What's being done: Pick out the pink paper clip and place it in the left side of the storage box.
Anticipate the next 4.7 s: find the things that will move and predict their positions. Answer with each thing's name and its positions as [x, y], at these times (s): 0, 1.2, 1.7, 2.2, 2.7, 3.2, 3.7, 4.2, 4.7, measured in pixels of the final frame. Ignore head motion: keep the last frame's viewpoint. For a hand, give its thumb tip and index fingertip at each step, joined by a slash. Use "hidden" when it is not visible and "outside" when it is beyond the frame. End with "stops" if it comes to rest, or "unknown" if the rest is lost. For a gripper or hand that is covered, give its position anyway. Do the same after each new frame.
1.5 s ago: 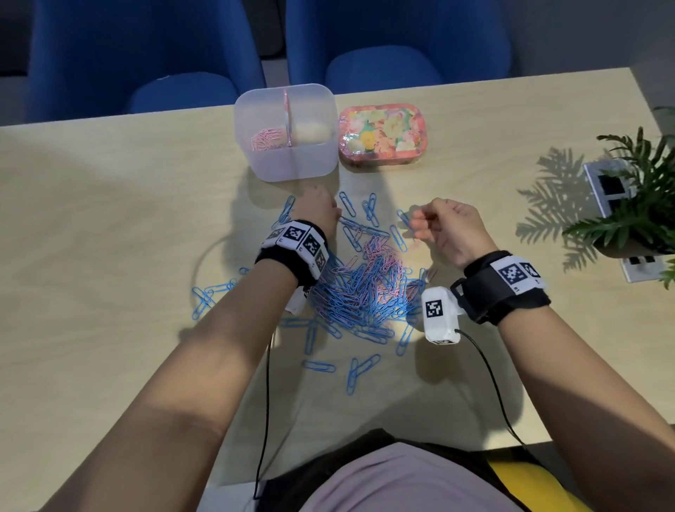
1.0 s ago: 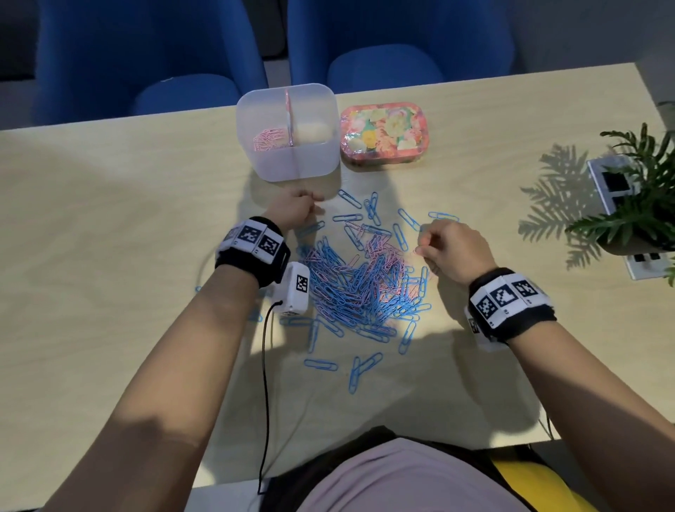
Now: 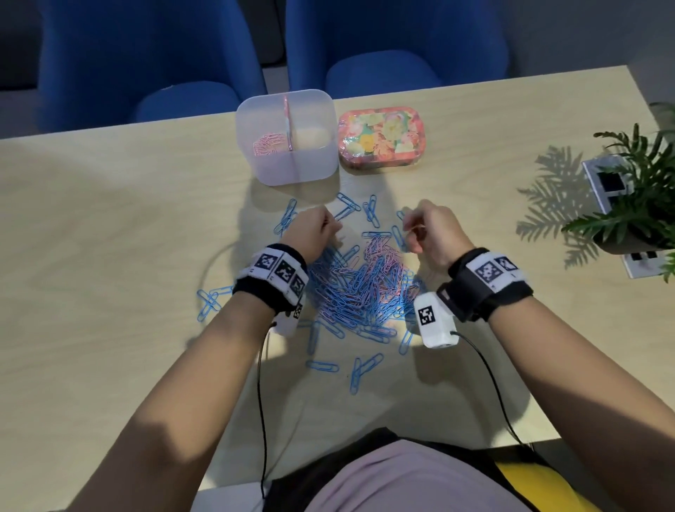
pile of blue and pink paper clips: [362, 287] [362, 287] [375, 293] [368, 293] [382, 297] [385, 296] [361, 291] stops
small bunch of pink paper clips: hidden hidden hidden [456, 223] [440, 234] [427, 243] hidden hidden hidden
left hand: [337, 219]/[330, 227] [363, 240]/[353, 251] [350, 251]/[344, 250] [350, 232]/[357, 230] [397, 255]/[384, 253] [389, 259]/[384, 255] [350, 222]/[356, 234] [271, 104]/[281, 116] [242, 162]/[257, 156]
right hand: [416, 216]/[411, 225] [407, 228]/[406, 225] [394, 254]/[393, 245] [434, 222]/[445, 226] [398, 254]/[410, 255] [414, 236]/[408, 227] [409, 229]/[411, 234] [394, 175]/[384, 170] [261, 91]/[254, 105]

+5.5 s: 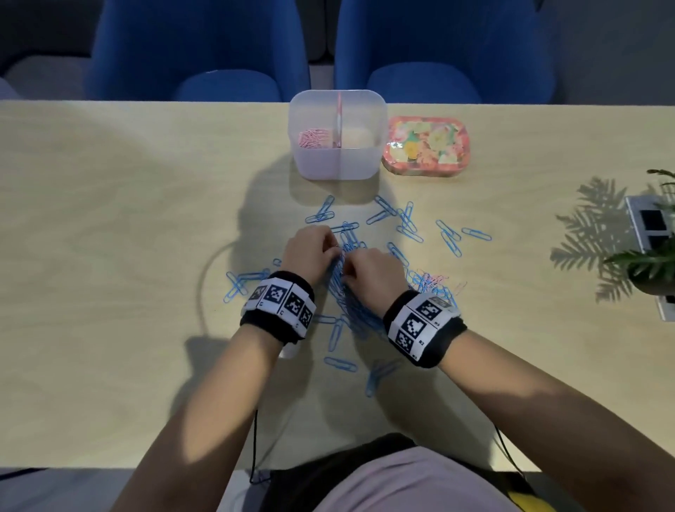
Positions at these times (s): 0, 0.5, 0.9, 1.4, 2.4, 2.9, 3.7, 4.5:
pile of blue and pink paper clips: [369, 296] [377, 294] [370, 297] [368, 305] [372, 309] [373, 313] [391, 316] [391, 316]
left hand: [340, 247]/[333, 247] [329, 241]/[333, 252] [309, 272]/[301, 275] [326, 272]/[317, 274] [347, 249]/[343, 251] [339, 238]/[341, 255] [343, 253]/[353, 252] [365, 306]/[360, 303]
right hand: [346, 270]/[347, 268] [396, 257]/[395, 251] [359, 249]/[364, 245] [347, 268]/[355, 261] [357, 274]/[371, 274] [358, 266]/[375, 263] [433, 237]/[426, 235] [399, 266]/[408, 257]

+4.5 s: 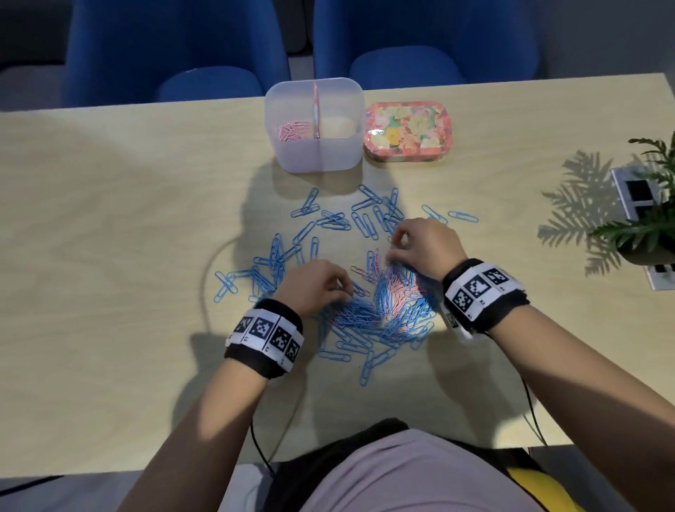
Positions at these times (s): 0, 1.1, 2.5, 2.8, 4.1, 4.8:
pile of blue and pink paper clips: [382, 306] [382, 306] [382, 306] [382, 306] [398, 310] [400, 328]
small bunch of pink paper clips: hidden [414, 250] [298, 122] hidden hidden hidden
left hand: [355, 296]/[350, 293] [368, 248]/[355, 250] [340, 242]/[333, 246] [292, 128]/[287, 132] [398, 279]/[383, 271] [360, 257]/[365, 256]
right hand: [387, 254]/[395, 245] [408, 242]/[396, 233] [288, 102]/[285, 103] [315, 94]/[315, 93] [408, 246]/[410, 250] [389, 265]/[409, 271]

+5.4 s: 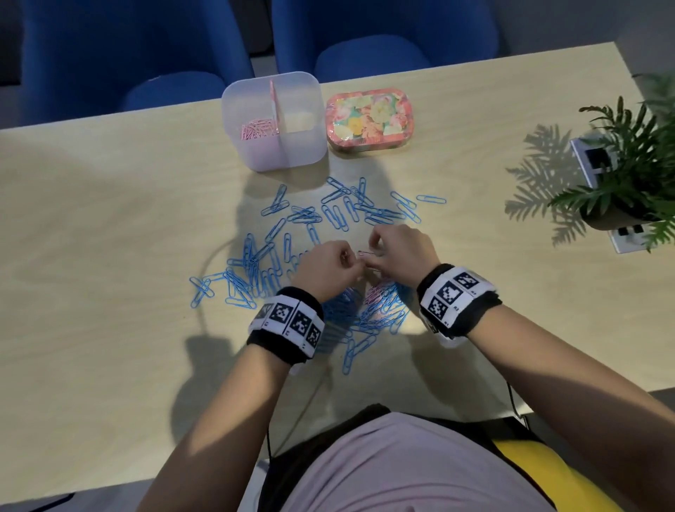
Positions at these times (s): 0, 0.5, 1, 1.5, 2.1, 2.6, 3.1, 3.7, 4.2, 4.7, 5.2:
pile of blue and pink paper clips: [367, 308] [367, 308] [367, 308] [367, 308] [367, 308] [367, 308] [367, 308] [367, 308] [367, 308] [369, 294] [370, 310]
left hand: [366, 262]/[354, 269] [376, 280]/[367, 272] [349, 250]/[347, 258] [336, 248]/[345, 249] [367, 294]/[357, 281] [359, 289]/[349, 284] [322, 214]/[317, 221] [235, 107]/[246, 100] [264, 215]/[275, 213] [396, 295]/[395, 283] [384, 282]/[392, 281]
right hand: [360, 255]/[373, 244] [376, 258]/[382, 261] [402, 252]/[394, 241] [381, 277]/[384, 278] [371, 248]/[376, 245] [382, 253]/[378, 248] [379, 283]/[380, 282] [329, 157]/[318, 152] [280, 85]/[278, 77] [430, 266]/[437, 274] [454, 286]/[460, 291]

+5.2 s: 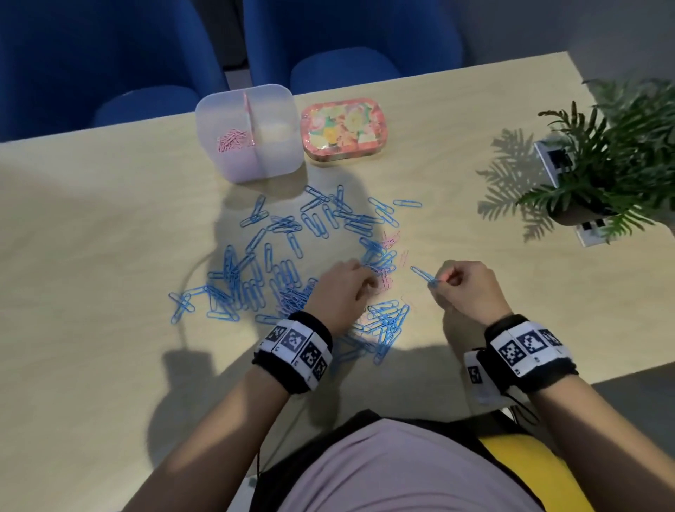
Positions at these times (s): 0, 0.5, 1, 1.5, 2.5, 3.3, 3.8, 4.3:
small bunch of pink paper clips: [390, 241] [390, 241] [390, 241] [390, 241] [388, 241] [409, 245] [426, 261] [394, 276]
left hand: [366, 286]/[374, 285] [365, 301]/[368, 294] [344, 250]/[344, 261] [377, 273]/[363, 273] [374, 242]/[366, 236] [375, 259]/[374, 255] [323, 236]/[319, 248] [369, 270]/[365, 267]
right hand: [434, 286]/[440, 291] [397, 299]/[398, 300] [395, 260]/[402, 265] [402, 257]/[409, 257] [395, 233]/[387, 230] [412, 250]/[409, 249] [419, 256]/[407, 246] [394, 276]/[396, 288]

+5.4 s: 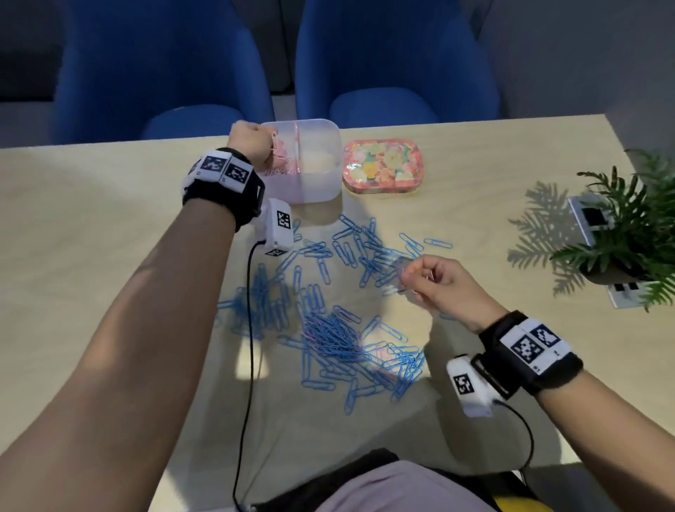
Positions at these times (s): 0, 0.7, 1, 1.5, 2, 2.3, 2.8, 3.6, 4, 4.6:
pile of blue and pink paper clips: [353, 348] [353, 348] [353, 348] [363, 349] [365, 343] [359, 344] [337, 337] [344, 351] [331, 334] [317, 343]
left hand: [264, 144]/[277, 139] [249, 231]/[261, 218] [257, 313]/[264, 307] [341, 352]/[340, 342] [349, 362]/[350, 356] [360, 372]/[358, 370] [365, 380]/[362, 374] [332, 324]/[343, 331] [368, 337]/[361, 344] [276, 296]/[275, 316]
right hand: [398, 274]/[405, 279] [263, 139]/[266, 141] [311, 165]/[295, 160] [405, 376]/[411, 352] [417, 363]/[407, 359] [402, 356]/[404, 353] [394, 349]/[403, 356] [385, 380]/[392, 377] [400, 361]/[404, 367] [316, 336]/[328, 316]

